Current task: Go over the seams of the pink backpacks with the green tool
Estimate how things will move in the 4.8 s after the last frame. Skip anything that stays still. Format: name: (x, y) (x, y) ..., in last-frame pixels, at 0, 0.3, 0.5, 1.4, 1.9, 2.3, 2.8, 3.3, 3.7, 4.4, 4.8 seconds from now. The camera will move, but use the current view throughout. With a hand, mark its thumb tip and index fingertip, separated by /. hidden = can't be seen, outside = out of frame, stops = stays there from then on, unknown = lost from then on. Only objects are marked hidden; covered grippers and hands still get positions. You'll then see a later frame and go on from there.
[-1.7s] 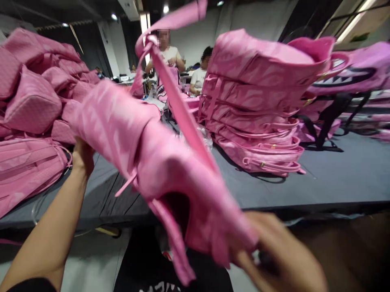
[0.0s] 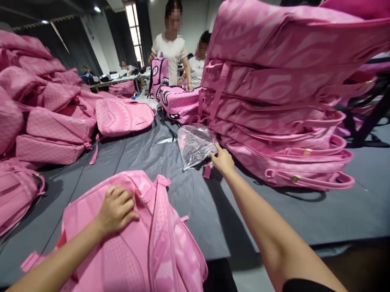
pink shark-print backpack: (128, 239) (132, 208) (126, 214) (131, 269) (144, 223) (152, 213) (197, 198) (197, 198) (197, 198) (147, 270) (130, 267)
green pen-shaped tool: (173, 194) (171, 173) (170, 165) (187, 250) hidden hidden hidden hidden hidden (356, 291) (217, 212)
clear plastic bag: (197, 146) (166, 152) (143, 154) (146, 155) stops
stack of pink backpacks: (283, 93) (283, 93) (283, 93) (283, 93) (283, 93) (278, 92) (273, 98) (285, 105) (337, 121) (256, 142) (256, 142)
left hand: (141, 210)/(134, 207) (151, 210)/(145, 210) (150, 209)/(145, 209) (170, 249)/(160, 242) (164, 232)/(159, 234) (164, 234)/(165, 235) (296, 146)/(300, 138) (316, 151)/(314, 154) (369, 199)/(379, 200) (159, 197)/(153, 178) (150, 198)/(145, 181)
right hand: (211, 152)/(215, 144) (178, 162)/(173, 156) (155, 164)/(153, 157) (179, 261)/(176, 240) (319, 212)/(313, 190) (303, 191)/(299, 190) (309, 201)/(302, 196) (332, 226)/(322, 218) outside/(385, 274) (343, 280)/(353, 246) (197, 219)/(198, 199)

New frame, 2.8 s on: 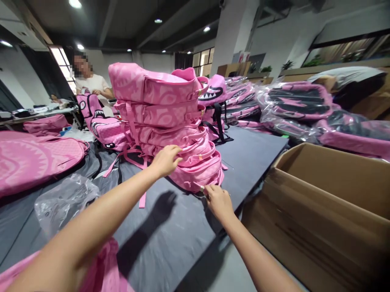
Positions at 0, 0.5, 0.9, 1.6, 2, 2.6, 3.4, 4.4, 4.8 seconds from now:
pink shark-print backpack: (97, 268) (97, 268) (97, 268) outside outside outside outside outside outside
green pen-shaped tool: hidden hidden hidden (199, 289) (83, 277) outside (122, 251) (117, 286) (108, 283)
stack of pink backpacks: (166, 126) (175, 129) (199, 136) (169, 158) stops
left hand: (181, 159)/(182, 152) (198, 157)/(199, 159) (223, 183)/(227, 181) (52, 276)/(52, 245) (29, 291)/(31, 258) outside (73, 275)/(68, 268) (83, 288)/outside (84, 286)/outside
right hand: (209, 195)/(205, 192) (222, 209)/(216, 205) (256, 246)/(246, 234) (184, 288)/(197, 239) outside/(54, 272) outside/(113, 291) (118, 268)/(115, 245) (104, 287)/(103, 279) (92, 282)/(91, 280)

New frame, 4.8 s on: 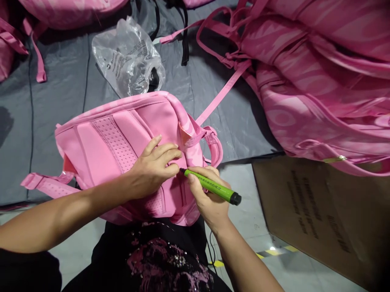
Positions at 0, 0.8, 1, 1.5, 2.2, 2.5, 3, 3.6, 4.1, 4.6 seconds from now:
pink shark-print backpack: (134, 158) (132, 157) (132, 156) (134, 162) (158, 210) (161, 202) (168, 194) (167, 192) (164, 195) (156, 200)
green pen-shaped tool: (210, 186) (206, 189) (206, 189) (212, 197) (184, 227) (175, 240) (179, 232) (172, 230) (173, 234) (170, 231)
left hand: (173, 168)/(171, 171) (174, 166)/(173, 170) (174, 166)/(172, 170) (165, 163)/(160, 160) (136, 202)/(138, 197) (144, 167)/(144, 140) (113, 185)/(119, 147) (118, 203)/(127, 195) (114, 201)/(116, 199) (115, 203)/(119, 207)
right hand: (188, 174)/(187, 171) (185, 177)/(183, 173) (186, 177)/(184, 174) (189, 182)/(187, 176) (170, 198)/(156, 210) (162, 209)/(147, 217) (172, 215)/(163, 222) (165, 220)/(157, 222) (169, 223)/(154, 225) (157, 206)/(139, 208)

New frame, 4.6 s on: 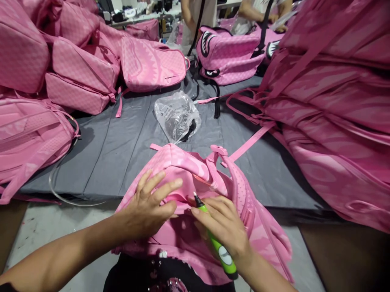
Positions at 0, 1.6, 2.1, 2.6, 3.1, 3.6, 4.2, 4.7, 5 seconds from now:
pink shark-print backpack: (195, 217) (201, 216) (200, 214) (200, 210) (200, 209) (201, 207) (199, 205) stops
green pen-shaped tool: (215, 238) (265, 229) (229, 230) (240, 227) (234, 204) (223, 197) (214, 188) (210, 188) (213, 190)
left hand: (170, 205)/(174, 208) (203, 184)/(225, 165) (201, 183)/(238, 160) (204, 177)/(228, 156) (200, 170)/(223, 151) (195, 164)/(216, 144) (196, 162)/(212, 143) stops
right hand: (201, 218)/(192, 211) (228, 200)/(238, 189) (209, 215)/(214, 208) (223, 222)/(228, 197) (215, 201)/(212, 189) (212, 189)/(208, 187) (206, 188)/(203, 182) (202, 186)/(201, 181) (201, 185)/(202, 182)

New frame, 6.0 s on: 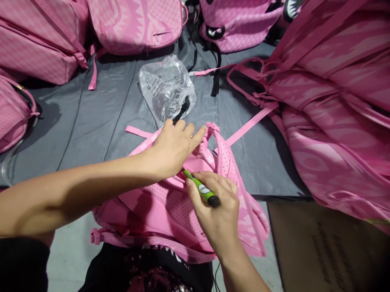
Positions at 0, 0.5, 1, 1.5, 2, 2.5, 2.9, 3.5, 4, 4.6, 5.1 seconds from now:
pink shark-print backpack: (180, 200) (180, 198) (183, 204) (193, 209) (193, 209) (195, 205) (192, 197) (172, 202) (151, 219) (154, 213) (150, 209)
green pen-shaped tool: (200, 187) (203, 189) (199, 189) (200, 189) (186, 182) (187, 176) (182, 178) (153, 193) (170, 171) (173, 166) (140, 148)
left hand: (185, 152)/(204, 127) (183, 153)/(204, 127) (160, 167)/(197, 124) (166, 153)/(192, 131) (157, 162)/(190, 128) (156, 151)/(187, 127) (154, 149)/(184, 125) (133, 153)/(154, 117) (125, 163)/(136, 126) (123, 168)/(138, 130) (121, 167)/(138, 132)
right hand: (187, 180)/(188, 176) (189, 180)/(191, 175) (189, 183)/(190, 178) (192, 183)/(191, 178) (178, 175)/(177, 170) (177, 172)/(178, 166) (174, 175)/(172, 165) (147, 192)/(141, 188) (141, 160)/(135, 141) (137, 166)/(139, 139) (144, 157)/(144, 145)

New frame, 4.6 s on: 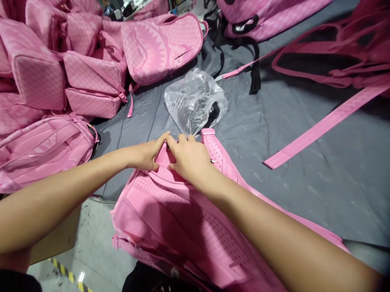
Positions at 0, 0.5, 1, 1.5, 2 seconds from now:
pink shark-print backpack: (198, 219) (192, 212) (193, 211) (193, 211) (195, 215)
green pen-shaped tool: (212, 161) (172, 145) (181, 173) (174, 180) (168, 179)
right hand: (172, 165)/(170, 138) (177, 154)/(175, 142) (173, 179)/(169, 171) (170, 181)/(160, 172) (166, 182)/(159, 172)

